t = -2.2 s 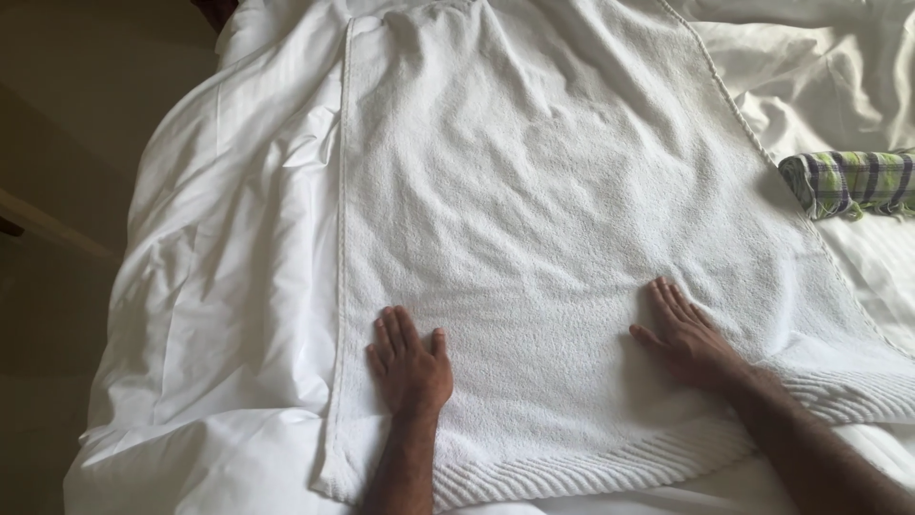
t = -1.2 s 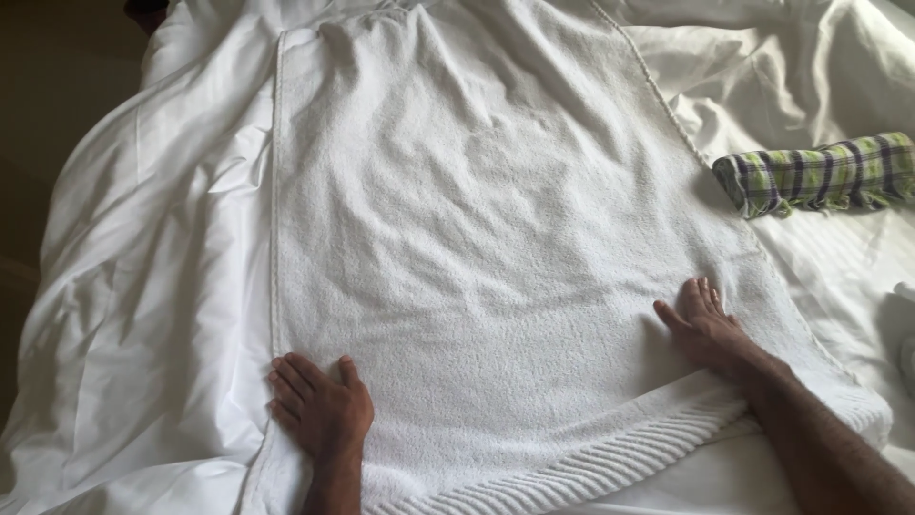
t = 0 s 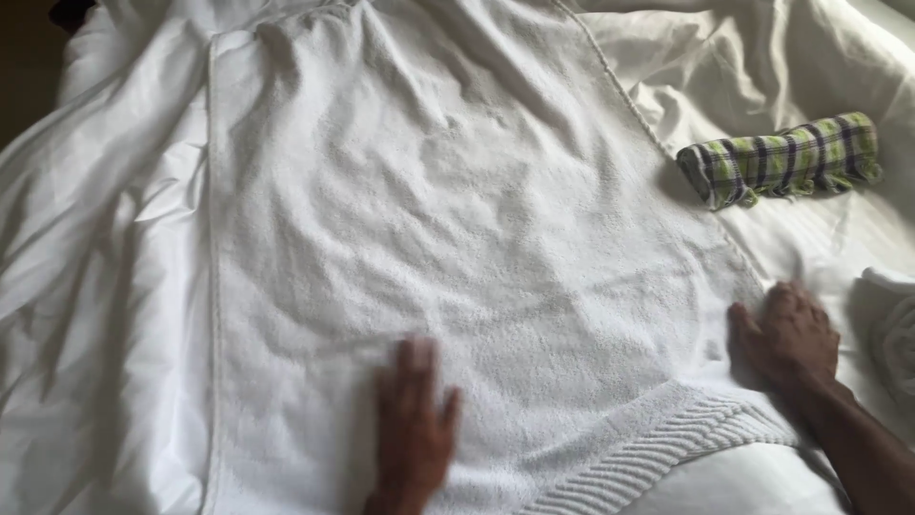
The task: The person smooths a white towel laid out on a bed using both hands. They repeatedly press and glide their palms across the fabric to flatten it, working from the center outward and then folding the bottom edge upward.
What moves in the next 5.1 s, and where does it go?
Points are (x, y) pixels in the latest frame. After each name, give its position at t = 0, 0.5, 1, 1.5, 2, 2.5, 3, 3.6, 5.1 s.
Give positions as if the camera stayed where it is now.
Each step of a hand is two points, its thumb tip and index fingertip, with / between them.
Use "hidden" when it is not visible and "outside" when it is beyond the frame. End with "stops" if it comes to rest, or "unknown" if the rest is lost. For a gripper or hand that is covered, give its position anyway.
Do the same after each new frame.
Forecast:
left hand: (453, 387)/(419, 342) (648, 370)/(636, 325) (632, 343)/(617, 299) (615, 320)/(591, 277) (577, 323)/(545, 277) (538, 343)/(503, 299) (552, 333)/(522, 295) (521, 357)/(486, 316) (362, 379)/(312, 359)
right hand: (731, 310)/(775, 284) (812, 345)/(819, 350) (681, 302)/(683, 259) (627, 304)/(636, 255) (678, 277)/(703, 234) (687, 275)/(727, 245) (592, 309)/(580, 269) (608, 319)/(613, 272) (622, 311)/(640, 267)

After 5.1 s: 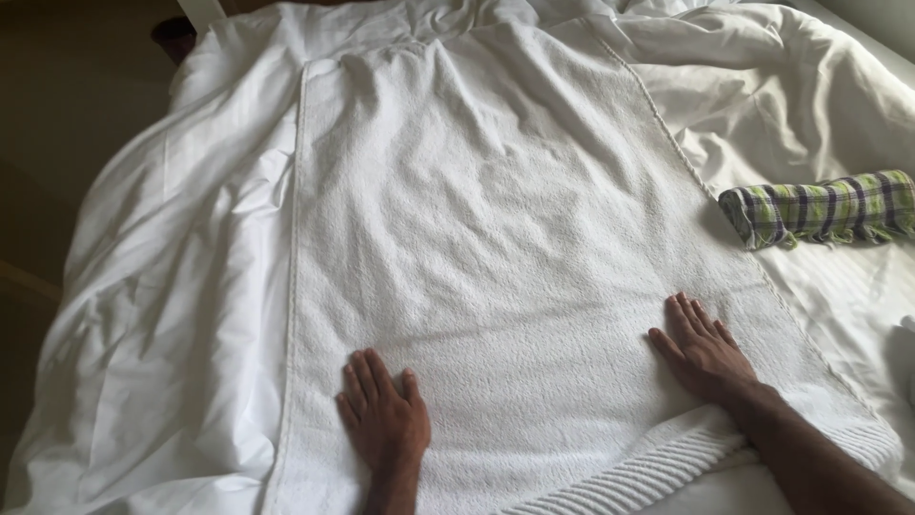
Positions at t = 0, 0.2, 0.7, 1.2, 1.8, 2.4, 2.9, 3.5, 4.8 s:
left hand: (409, 372)/(365, 349) (395, 370)/(349, 348) (375, 370)/(317, 351) (488, 406)/(465, 358) (409, 381)/(368, 350) (354, 390)/(302, 366) (461, 430)/(446, 379) (437, 422)/(398, 374) (376, 385)/(321, 371)
right hand: (654, 337)/(674, 298) (651, 335)/(671, 298) (632, 341)/(652, 301) (521, 406)/(529, 349) (560, 374)/(582, 331) (580, 368)/(610, 327) (542, 416)/(537, 362) (524, 430)/(543, 369) (633, 354)/(677, 314)

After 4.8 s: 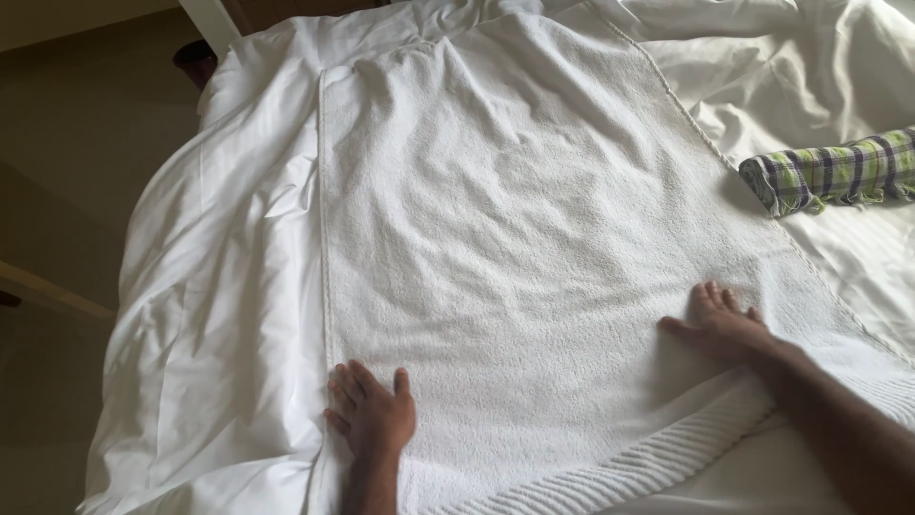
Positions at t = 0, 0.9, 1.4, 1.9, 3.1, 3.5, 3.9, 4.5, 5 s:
large white terry towel: (543, 255) (543, 255) (543, 255) (540, 241) (541, 246) (516, 246) stops
left hand: (406, 371)/(352, 361) (393, 341)/(350, 321) (360, 348)/(306, 341) (338, 350)/(318, 349) (311, 431)/(296, 429) (441, 372)/(418, 331) (443, 367)/(405, 328) (374, 361)/(331, 342) (362, 363)/(320, 330)
right hand: (659, 325)/(701, 283) (707, 289)/(723, 248) (753, 277)/(786, 248) (784, 289)/(811, 266) (848, 312)/(859, 319) (580, 304)/(587, 264) (489, 378)/(497, 322) (546, 351)/(570, 303) (573, 338)/(613, 296)

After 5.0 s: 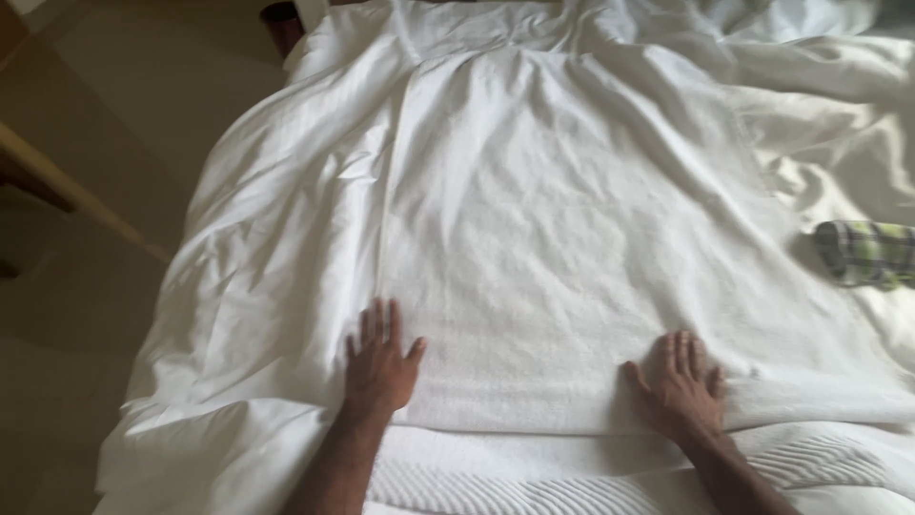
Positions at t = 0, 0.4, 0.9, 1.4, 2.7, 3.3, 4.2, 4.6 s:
left hand: (422, 341)/(388, 303) (484, 421)/(465, 366) (436, 373)/(388, 343) (455, 419)/(399, 340) (428, 407)/(390, 360) (462, 393)/(413, 351) (463, 372)/(408, 348) (522, 388)/(513, 348)
right hand: (627, 363)/(673, 330) (528, 421)/(532, 363) (567, 401)/(595, 357) (568, 407)/(580, 364) (551, 415)/(561, 371) (548, 407)/(567, 374) (550, 377)/(567, 335) (527, 370)/(530, 330)

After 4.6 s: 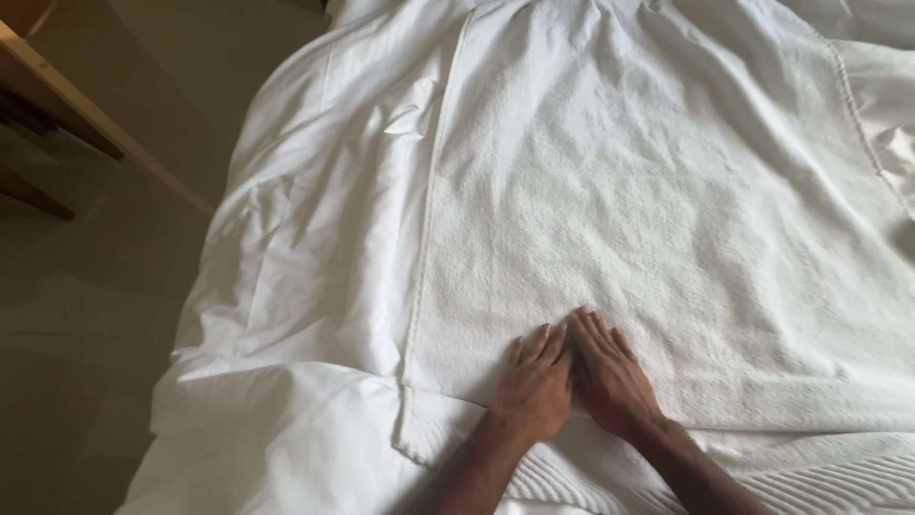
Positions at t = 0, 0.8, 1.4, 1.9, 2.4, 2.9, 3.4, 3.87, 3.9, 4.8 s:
left hand: (568, 371)/(560, 329) (515, 297)/(481, 261) (553, 313)/(551, 273) (534, 271)/(523, 234) (493, 260)/(468, 223) (515, 263)/(492, 229) (546, 247)/(539, 211) (540, 226)/(530, 189) (540, 225)/(530, 188) (483, 247)/(461, 216)
right hand: (574, 352)/(579, 311) (592, 310)/(622, 269) (567, 312)/(566, 276) (565, 277)/(570, 240) (573, 272)/(597, 236) (562, 271)/(575, 236) (550, 244)/(557, 210) (544, 226)/(548, 196) (545, 225)/(549, 195) (564, 260)/(591, 225)

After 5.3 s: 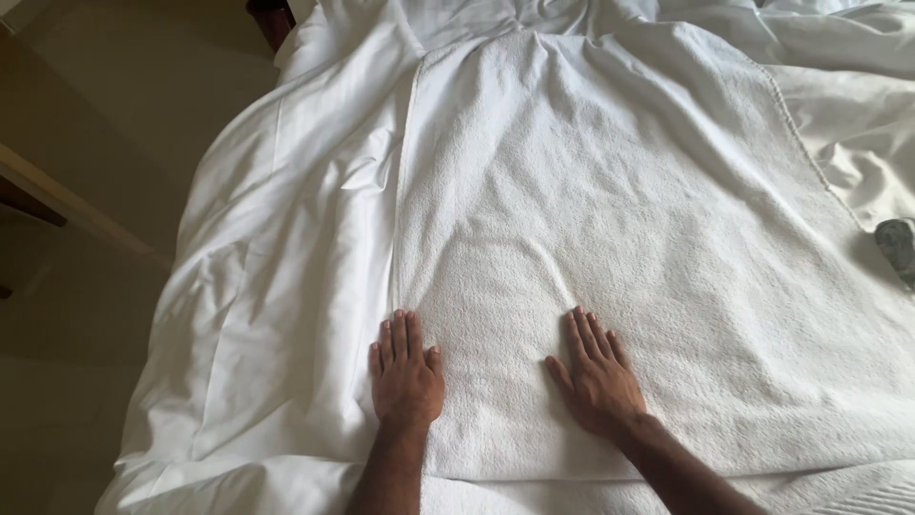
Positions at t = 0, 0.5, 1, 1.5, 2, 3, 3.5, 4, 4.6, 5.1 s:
left hand: (437, 346)/(409, 311) (518, 390)/(488, 344) (483, 396)/(437, 361) (479, 393)/(432, 360) (467, 383)/(417, 355) (589, 449)/(562, 382) (582, 452)/(550, 390) (575, 444)/(542, 389) (605, 449)/(579, 395) (553, 409)/(516, 369)
right hand: (549, 359)/(573, 312) (553, 389)/(578, 339) (578, 422)/(603, 367) (588, 433)/(618, 380) (602, 429)/(636, 382) (664, 407)/(715, 377) (694, 401)/(754, 372) (685, 402)/(749, 375) (623, 443)/(634, 390) (658, 414)/(687, 374)

